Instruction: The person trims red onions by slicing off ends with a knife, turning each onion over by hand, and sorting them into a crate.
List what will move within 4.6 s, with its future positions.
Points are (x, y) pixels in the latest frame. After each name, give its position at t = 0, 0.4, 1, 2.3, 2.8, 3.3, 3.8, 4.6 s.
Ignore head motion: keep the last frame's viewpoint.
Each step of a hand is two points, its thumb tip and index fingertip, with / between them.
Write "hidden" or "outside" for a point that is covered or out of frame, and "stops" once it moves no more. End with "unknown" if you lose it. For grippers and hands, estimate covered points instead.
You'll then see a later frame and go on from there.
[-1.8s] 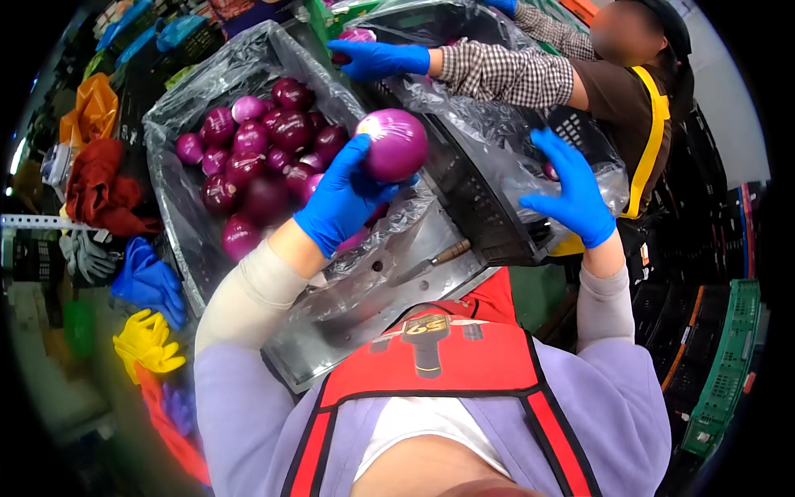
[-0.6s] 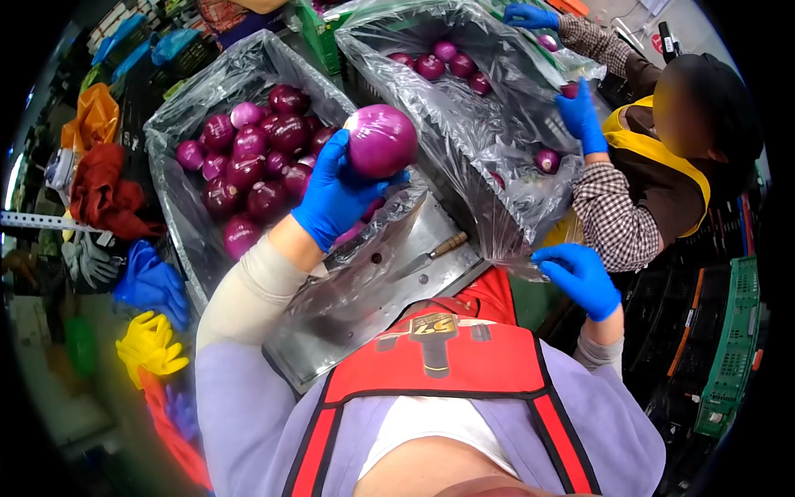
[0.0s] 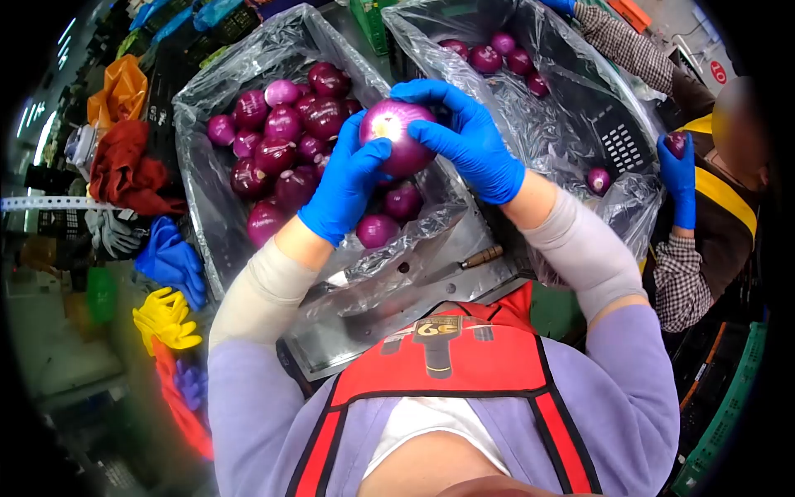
large red onion: (397, 137) (402, 133) (407, 134) (422, 136) (409, 134) (350, 136) (313, 139) (403, 208)
wooden-handled knife: (460, 265) (460, 265) (460, 265) (460, 265) (460, 265) (460, 266) (470, 292) (439, 212)
left hand: (379, 139)/(384, 110) (418, 158)/(388, 109) (418, 155)/(382, 111) (436, 174)/(398, 100) (436, 176)/(386, 89) (306, 141)/(340, 106) (243, 141)/(323, 114) (424, 244)/(393, 166)
right hand: (418, 127)/(401, 93) (440, 115)/(430, 97) (432, 142)/(432, 134) (438, 184)/(439, 98) (578, 128)/(575, 98) (477, 272)/(469, 248) (491, 309)/(484, 292) (471, 238)/(478, 199)

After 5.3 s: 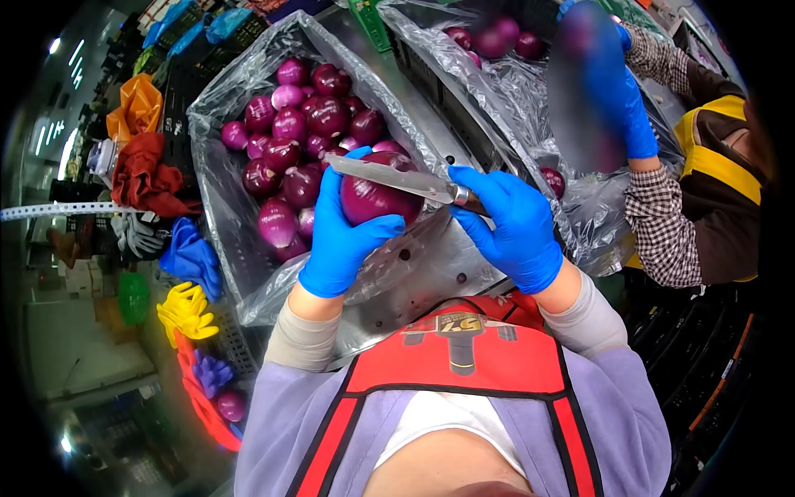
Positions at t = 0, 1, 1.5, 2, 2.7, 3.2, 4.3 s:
large red onion: (381, 190) (388, 219) (378, 209) (376, 214) (390, 215) (367, 202) (253, 145)
wooden-handled knife: (425, 186) (423, 202) (428, 196) (417, 203) (419, 175) (491, 221) (472, 227)
dark red onion: hidden hidden hidden hidden hidden (514, 46) (495, 23)
left hand: (406, 224)/(365, 150) (348, 220)/(396, 172) (326, 215)/(377, 173) (321, 182)/(388, 165) (339, 215)/(391, 179) (328, 226)/(368, 174) (262, 145)/(235, 142)
right hand: (457, 211)/(456, 170) (459, 226)/(452, 182) (469, 221)/(463, 177) (449, 226)/(443, 177) (464, 205)/(461, 162) (490, 250)/(495, 219) (485, 29)/(483, 26)

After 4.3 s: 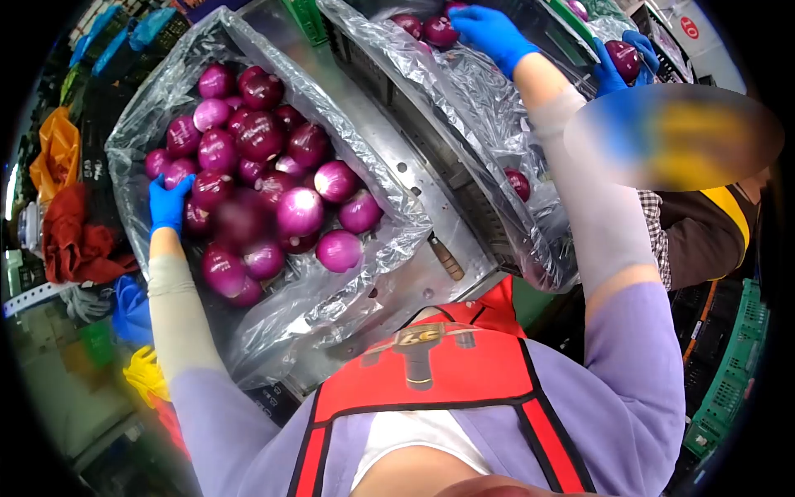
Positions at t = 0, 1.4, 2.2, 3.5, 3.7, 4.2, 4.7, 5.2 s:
dark red onion: (457, 12) (519, 53) (377, 212) (444, 199) (594, 69) (523, 99) (544, 105) (544, 105)
red onion with pale root: (571, 149) (571, 149) (571, 149) (571, 149) (571, 149) (571, 149) (568, 123) (563, 97)
left hand: (190, 175)/(161, 173) (309, 175)/(283, 108) (388, 215)/(321, 112) (399, 214)/(311, 111) (365, 191)/(284, 112) (337, 202)/(288, 129) (338, 202)/(301, 136) (335, 200)/(300, 136)
right hand: (448, 20)/(444, 15) (465, 71)/outside (395, 201)/(387, 101) (405, 217)/(378, 99) (513, 29)/(511, 15) (504, 80)/(513, 93) (556, 119)/(565, 122) (556, 94)/(570, 87)

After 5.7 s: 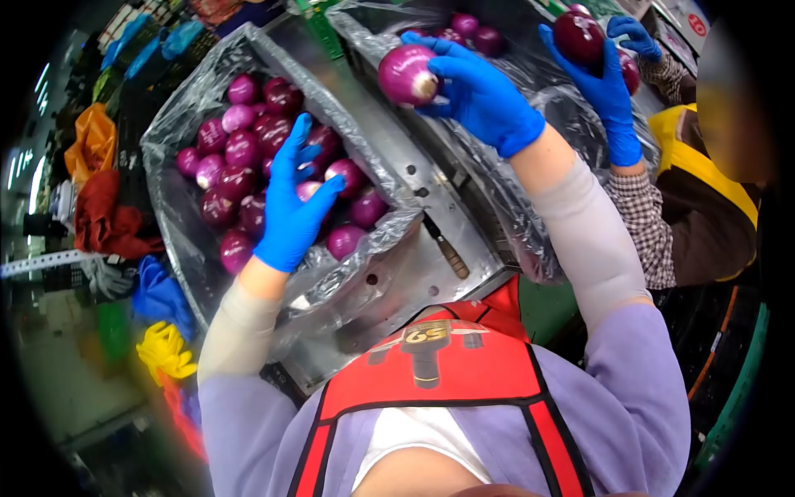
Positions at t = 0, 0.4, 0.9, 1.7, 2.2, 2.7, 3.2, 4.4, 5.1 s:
red onion with pale root: (409, 76) (364, 152) (363, 173) (362, 188) (425, 132) (418, 125) (413, 119) hidden (403, 125)
dark red onion: (579, 37) (579, 37) (579, 37) hidden hidden (528, 97) (279, 100) hidden hidden
glossy red onion: hidden hidden hidden hidden hidden (563, 90) (563, 90) (507, 110) (312, 251)
left hand: (343, 184)/(306, 125) (378, 206)/(318, 113) (357, 195)/(346, 138) (310, 154)/(364, 152) (384, 83)/(386, 56) (518, 119)/(559, 41) (304, 114)/(266, 48) (490, 133)/(546, 75) (316, 263)/(321, 220)
right hand: (436, 61)/(411, 42) (402, 119)/(360, 117) (391, 142)/(366, 119) (370, 219)/(346, 137) (421, 78)/(385, 89) (410, 92)/(381, 99) (411, 89)/(389, 95) (417, 95)/(391, 96) (416, 88)/(369, 111)

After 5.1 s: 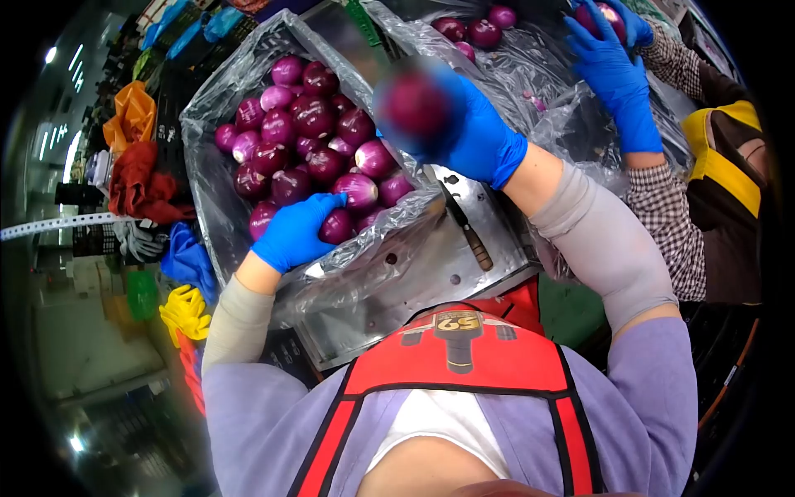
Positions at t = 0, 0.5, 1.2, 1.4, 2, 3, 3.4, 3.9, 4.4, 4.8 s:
wooden-handled knife: (466, 227) (466, 227) (466, 227) (468, 230) (485, 238) (438, 229) (443, 226) (440, 229) (438, 237) (438, 240)
red onion with pale root: (416, 103) (407, 110) (313, 149) (311, 153) (350, 201) (405, 225) (395, 224) (402, 232) (394, 235) (395, 230)
left hand: (338, 238)/(345, 197) (338, 231)/(340, 194) (272, 142)/(335, 137) (263, 151)/(333, 141) (377, 233)/(339, 161) (439, 263)/(399, 170) (433, 258)/(390, 169) (411, 261)/(401, 174) (354, 224)/(404, 189) (373, 252)/(409, 184)
right hand: (437, 71)/(392, 93) (430, 83)/(395, 94) (440, 271)/(435, 233) (466, 257)/(473, 236) (494, 270)/(492, 253) (468, 262)/(479, 219) (475, 258)/(485, 219) (475, 259)/(485, 218) (474, 264)/(482, 222) (473, 264)/(480, 223)

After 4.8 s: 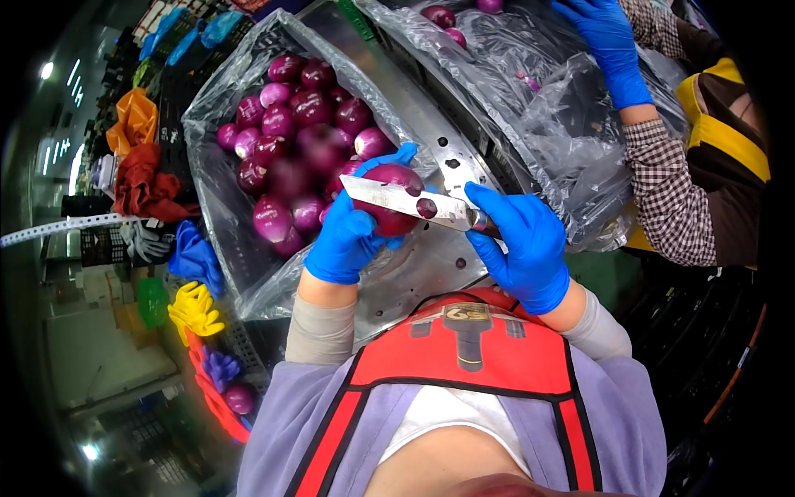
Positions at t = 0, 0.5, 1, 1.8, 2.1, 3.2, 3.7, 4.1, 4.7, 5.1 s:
wooden-handled knife: (432, 207) (428, 211) (422, 210) (483, 205) (474, 207) (480, 215) stops
red onion with pale root: (389, 200) (394, 205) (391, 215) (337, 145) (311, 141) (267, 200) (267, 195) hidden hidden hidden
bright purple onion: (455, 37) (455, 37) (455, 37) (455, 37) (455, 37) hidden (464, 30) (396, 12) (352, 121) (367, 129)
left hand: (366, 218)/(403, 159) (369, 218)/(415, 167) (347, 211)/(408, 169) (286, 154)/(354, 126) (288, 147)/(316, 129) (304, 237)/(296, 188) (297, 222)/(285, 179) (319, 177)/(308, 126) (342, 149)/(325, 98) (374, 175)/(324, 91)
right hand: (471, 232)/(473, 187) (469, 236)/(468, 190) (467, 237)/(465, 191) (483, 235)/(493, 202) (481, 239)/(487, 203) (450, 37)/(466, 30) (445, 36)/(456, 22) (383, 24)/outside (350, 150)/(349, 61) (386, 90)/(339, 113)

